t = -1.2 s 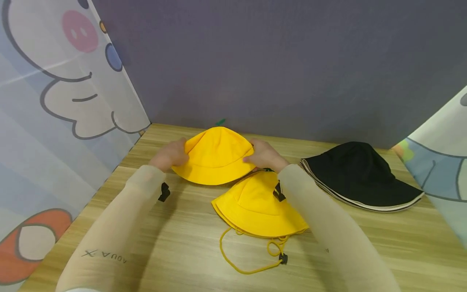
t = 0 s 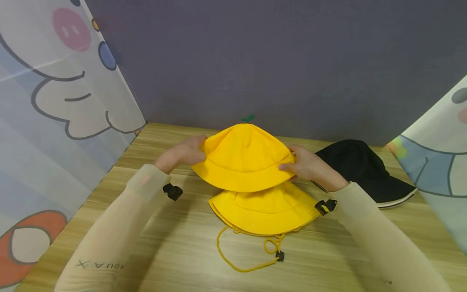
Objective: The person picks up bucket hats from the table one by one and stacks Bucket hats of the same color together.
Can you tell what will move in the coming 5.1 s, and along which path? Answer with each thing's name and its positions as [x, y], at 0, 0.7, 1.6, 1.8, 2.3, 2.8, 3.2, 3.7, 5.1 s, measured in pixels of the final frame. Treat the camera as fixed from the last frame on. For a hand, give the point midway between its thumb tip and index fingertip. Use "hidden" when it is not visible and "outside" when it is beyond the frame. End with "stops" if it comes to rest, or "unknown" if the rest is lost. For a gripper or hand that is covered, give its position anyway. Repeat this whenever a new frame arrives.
yellow bucket hat with green sprout: [244, 158] [263, 174] [265, 196] [264, 196] [263, 196] [262, 196] [262, 197] [262, 196] hidden
yellow bucket hat with chin cord: [263, 208] [263, 208] [263, 208] [263, 208] [263, 208] [263, 208] [264, 231] [263, 231] hidden
left hand: [203, 151] [225, 167] [229, 191] [228, 192] [228, 192] [229, 190] [241, 197] [247, 203] unknown
right hand: [281, 162] [305, 181] [306, 203] [303, 203] [302, 203] [300, 207] [289, 208] [285, 206] unknown

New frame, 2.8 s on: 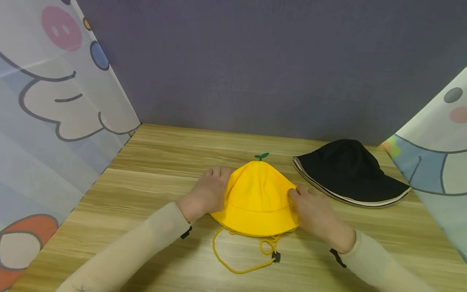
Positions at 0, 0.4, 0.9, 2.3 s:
left hand: [224, 191] [237, 198] [242, 204] unknown
right hand: [296, 207] [285, 209] [281, 207] unknown

